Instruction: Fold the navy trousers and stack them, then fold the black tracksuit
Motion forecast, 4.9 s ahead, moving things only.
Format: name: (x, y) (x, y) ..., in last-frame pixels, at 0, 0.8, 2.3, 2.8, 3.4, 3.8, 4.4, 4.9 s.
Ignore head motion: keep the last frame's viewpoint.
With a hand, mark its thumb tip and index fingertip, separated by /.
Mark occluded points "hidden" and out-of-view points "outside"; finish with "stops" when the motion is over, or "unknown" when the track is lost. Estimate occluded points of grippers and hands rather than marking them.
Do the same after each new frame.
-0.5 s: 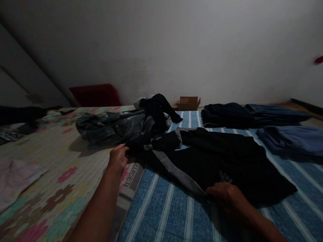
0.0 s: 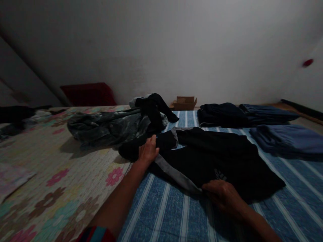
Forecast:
black tracksuit trousers with grey side stripes: (204, 156) (205, 154) (208, 156) (214, 158) (214, 157) (214, 158) (213, 158) (217, 160)
left hand: (157, 148)/(156, 137) (176, 143)/(179, 131) (202, 132)/(201, 132) (206, 140)/(207, 133) (225, 166)/(222, 156) (229, 173)/(226, 159) (234, 177)/(226, 159) (235, 175)/(226, 158)
right hand: (209, 192)/(206, 198) (209, 191)/(204, 195) (267, 164)/(273, 169) (275, 165)/(281, 170) (265, 148)/(268, 148) (269, 151)/(272, 152) (278, 168)/(286, 165) (241, 207)/(234, 199)

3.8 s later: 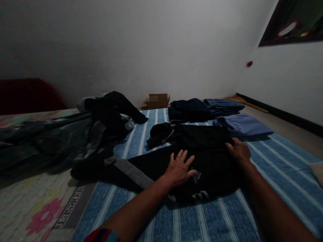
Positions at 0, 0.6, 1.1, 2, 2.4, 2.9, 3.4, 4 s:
left hand: (196, 172)/(193, 158) (200, 175)/(193, 157) (200, 173)/(194, 157) (196, 162)/(192, 153) (196, 167)/(194, 156) (198, 172)/(196, 158) (200, 175)/(200, 161) unknown
right hand: (226, 143)/(229, 142) (234, 156)/(238, 151) (206, 205)/(200, 199) (208, 204)/(203, 207) (198, 203)/(198, 211) (233, 151)/(239, 150) (230, 151)/(234, 155) (234, 153)/(236, 155)

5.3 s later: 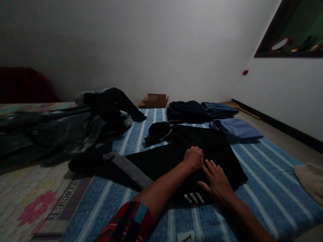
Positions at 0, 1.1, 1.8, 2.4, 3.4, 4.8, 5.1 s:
black tracksuit trousers with grey side stripes: (181, 157) (180, 156) (181, 157) (181, 157) (180, 160) (173, 165) (174, 164)
left hand: (202, 156)/(201, 156) (215, 157)/(215, 154) (216, 158)/(214, 153) (209, 158)/(206, 151) (181, 189)/(180, 177) (33, 157)/(50, 158) unknown
right hand: (198, 182)/(200, 165) (199, 181)/(200, 166) (199, 182)/(200, 167) (199, 184)/(200, 167) (203, 188)/(205, 172) (164, 211)/(158, 214) (162, 215)/(156, 217)

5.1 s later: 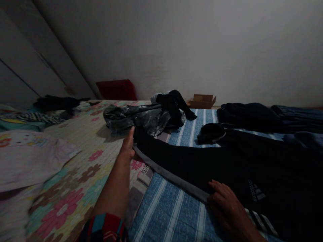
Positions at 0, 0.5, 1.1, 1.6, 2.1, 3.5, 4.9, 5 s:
right hand: (215, 204)/(209, 203) (214, 206)/(212, 207) (215, 207)/(212, 209) (212, 214)/(200, 197) (210, 209)/(201, 198) (240, 216)/(224, 198) (236, 213)/(224, 196) (236, 211)/(224, 197)

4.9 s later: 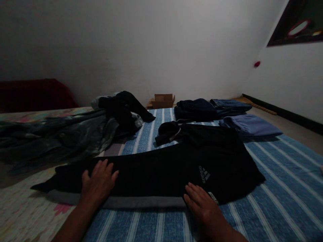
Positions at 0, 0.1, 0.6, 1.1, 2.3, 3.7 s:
left hand: (115, 171)/(113, 165) (123, 170)/(123, 165) (169, 146)/(173, 142) (165, 132)/(165, 132) (138, 138)/(133, 138) (104, 124)/(104, 123)
right hand: (194, 208)/(183, 197) (194, 207)/(183, 198) (186, 205)/(183, 198) (187, 206)/(183, 199) (204, 146)/(201, 147) (215, 129)/(215, 129)

